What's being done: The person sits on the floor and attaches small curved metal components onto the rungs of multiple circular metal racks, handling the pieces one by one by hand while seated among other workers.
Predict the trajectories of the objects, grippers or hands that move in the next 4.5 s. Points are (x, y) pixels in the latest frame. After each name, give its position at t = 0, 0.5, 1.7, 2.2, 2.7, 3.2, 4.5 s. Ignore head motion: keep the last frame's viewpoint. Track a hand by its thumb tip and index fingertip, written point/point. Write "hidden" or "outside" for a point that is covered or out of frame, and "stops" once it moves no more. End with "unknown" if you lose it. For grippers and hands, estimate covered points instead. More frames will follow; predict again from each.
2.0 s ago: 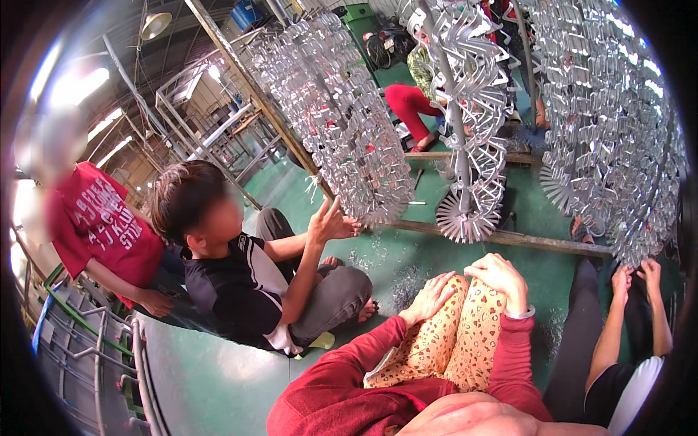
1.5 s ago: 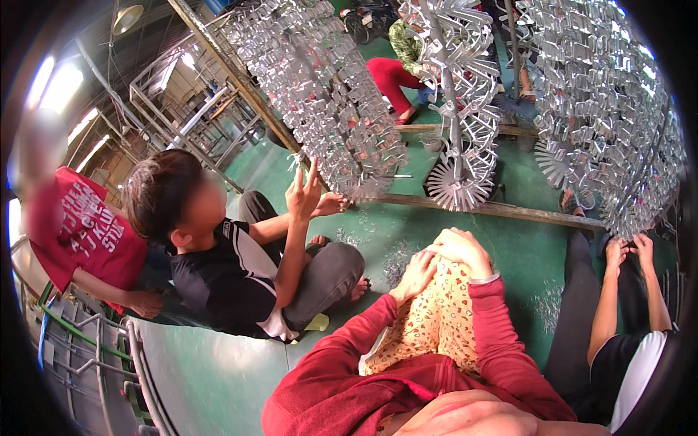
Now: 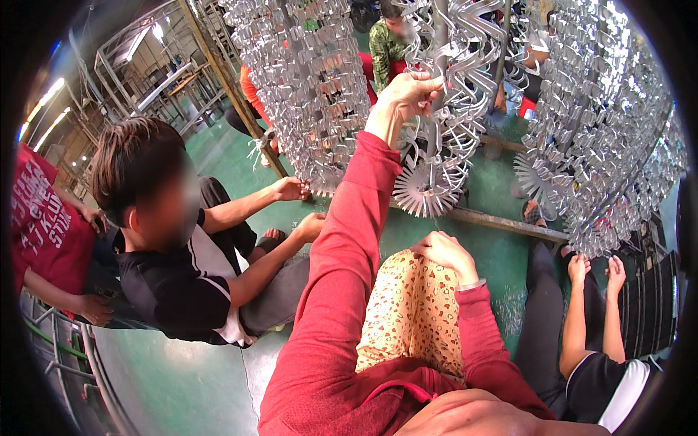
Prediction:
circular metal rack with curved brackets: (442, 98) (444, 111) (426, 139) (430, 94) (434, 93) (433, 95) (433, 61)
left hand: (442, 80)/(439, 79) (437, 76)/(435, 79) (396, 214)/(397, 216) (403, 205)/(404, 197) (404, 207)/(404, 197) (405, 208)/(404, 197) (395, 248)/(404, 257)
right hand: (416, 250)/(419, 251) (416, 250)/(419, 252) (454, 78)/(461, 72) (445, 86)/(450, 85) (444, 87)/(451, 86) (456, 91)/(470, 83) (423, 245)/(423, 255)

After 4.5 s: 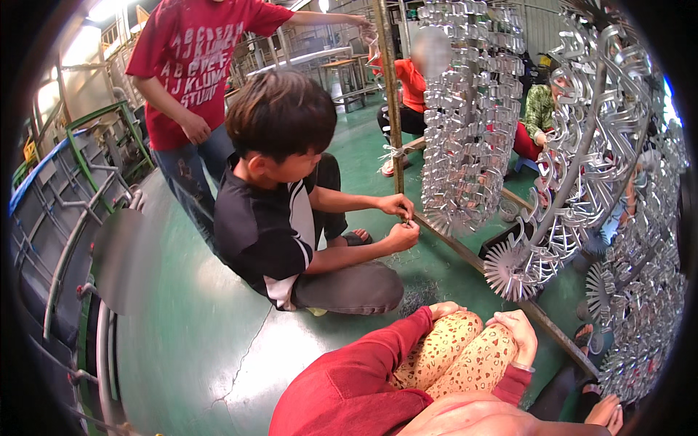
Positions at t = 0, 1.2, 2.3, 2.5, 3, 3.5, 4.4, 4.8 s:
circular metal rack with curved brackets: (578, 158) (578, 158) (555, 206) (555, 206) (577, 168) (583, 163) stops
left hand: (467, 307)/(469, 319) (462, 263)/(468, 280) (499, 252)/(504, 255) (498, 253)/(504, 255) (499, 253)/(502, 258) (497, 253)/(500, 262) (482, 311)/(477, 307) (460, 315)/(450, 318)
right hand: (496, 316)/(491, 325) (501, 324)/(505, 324) (534, 355)/(538, 356) (533, 354)/(536, 356) (533, 354)/(535, 355) (526, 340)/(527, 341) stops

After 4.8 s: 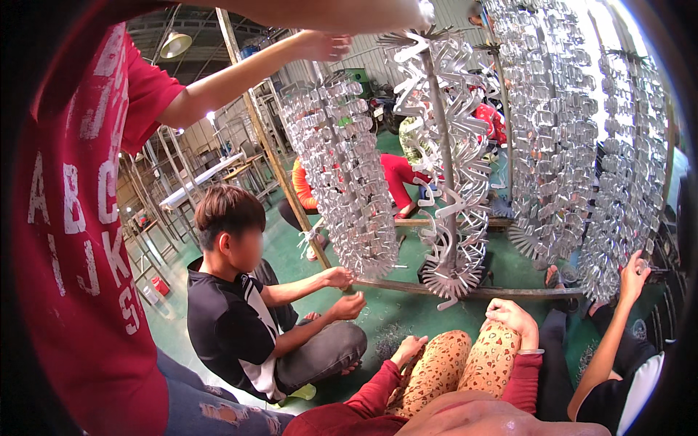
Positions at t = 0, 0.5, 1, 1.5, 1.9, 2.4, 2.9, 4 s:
left hand: (427, 338)/(421, 346) (413, 335)/(411, 341) (415, 332)/(413, 340) (407, 329)/(404, 336) (401, 325)/(399, 329) (406, 323)/(404, 324) (410, 320)/(408, 321) (446, 318)/(444, 303)

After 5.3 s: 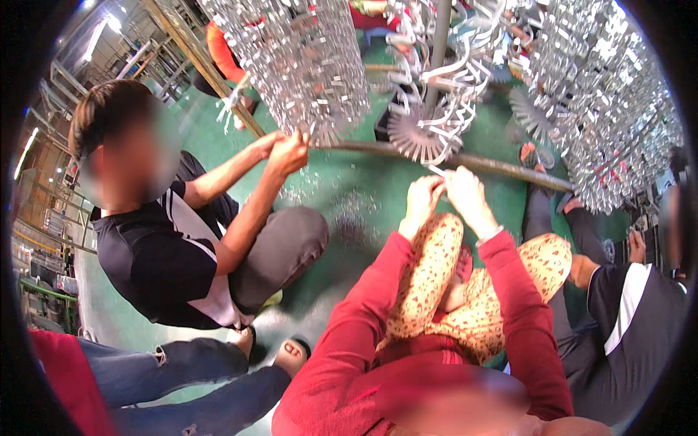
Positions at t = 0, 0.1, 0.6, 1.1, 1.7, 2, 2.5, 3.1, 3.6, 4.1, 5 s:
circular metal rack with curved brackets: (436, 71) (436, 71) (436, 71) (436, 71) (436, 71) (436, 71) (436, 71) (436, 71) (463, 11) (460, 49) (444, 41)
curved metal bracket: (438, 185) (432, 187) (385, 201) (303, 227) (163, 173) (177, 197) (120, 101) hidden hidden hidden hidden
curved metal bracket: (436, 171) (432, 167) (419, 168) (425, 165) (422, 156) (422, 158) (418, 164) (409, 177) (401, 173) (407, 153) (399, 163)
left hand: (443, 186)/(442, 181) (439, 184)/(439, 179) (421, 192)/(420, 185) (309, 180)/(307, 176) (137, 165)/(141, 154) (131, 177)/(130, 162) (372, 200)/(370, 188) outside outside outside (442, 114)/(441, 105)
right hand: (448, 177)/(450, 179) (444, 175)/(450, 176) (430, 176)/(431, 179) (437, 171)/(439, 172) (431, 170)/(433, 169) (431, 170)/(433, 171) (435, 180)/(432, 174) (423, 191)/(419, 182) (414, 187)/(411, 177) (421, 171)/(416, 157) (420, 172)/(411, 160)

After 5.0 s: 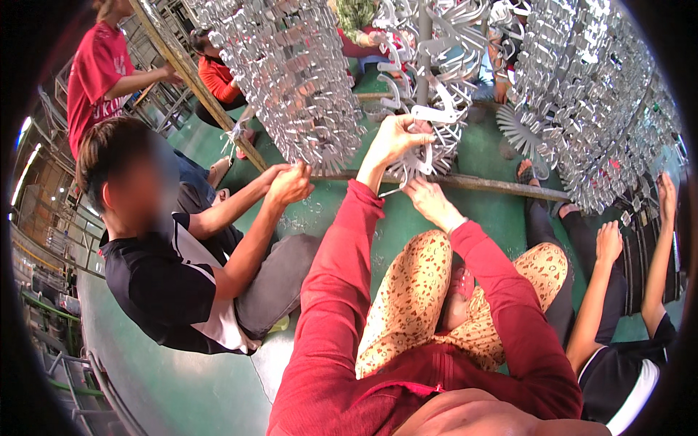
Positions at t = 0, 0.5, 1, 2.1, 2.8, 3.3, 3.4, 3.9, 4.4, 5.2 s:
circular metal rack with curved brackets: (425, 76) (425, 76) (422, 100) (429, 124) (440, 134) (385, 140) stops
curved metal bracket: (393, 191) (393, 194) (392, 197) (435, 184) (428, 182) (423, 170) (426, 169) (423, 167) (417, 171) (416, 170)
left hand: (431, 142)/(429, 132) (407, 131)/(404, 128) (400, 128)/(392, 124) (425, 140)/(416, 129) (430, 130)/(428, 123) (395, 193)/(393, 186) (394, 219)/(394, 213) (375, 277)/(374, 275) (370, 259)/(372, 256) (382, 260)/(381, 257)
right hand: (414, 197)/(405, 186) (445, 169)/(440, 151) (409, 40)/(419, 19) (422, 200)/(440, 184) (439, 185)/(441, 181) (446, 175)/(445, 170) (448, 174)/(448, 170) (444, 175)/(447, 172) (438, 179)/(439, 175) (434, 176)/(434, 173)

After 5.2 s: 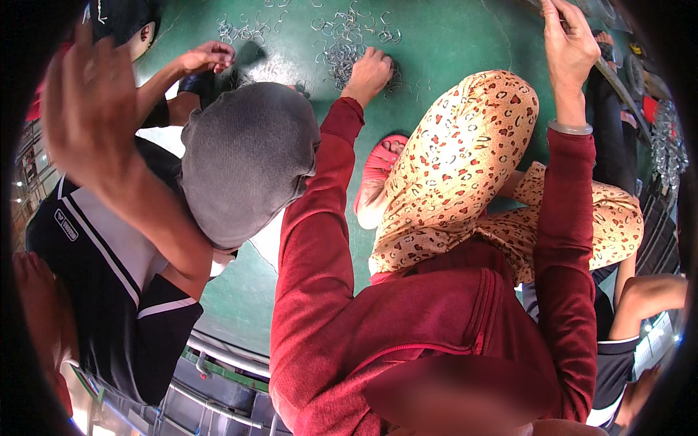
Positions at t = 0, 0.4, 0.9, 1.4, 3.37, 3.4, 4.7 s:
small wire hook: hidden (362, 58) (490, 10) (540, 12) hidden hidden hidden
left hand: (390, 70)/(388, 64) (372, 57)/(370, 55) (483, 18)/(488, 16) (533, 12)/(536, 9) outside outside (361, 68)/(365, 66)
right hand: (549, 2)/outside outside (549, 16)/(545, 8) (557, 21)/(555, 8) outside outside (554, 7)/outside

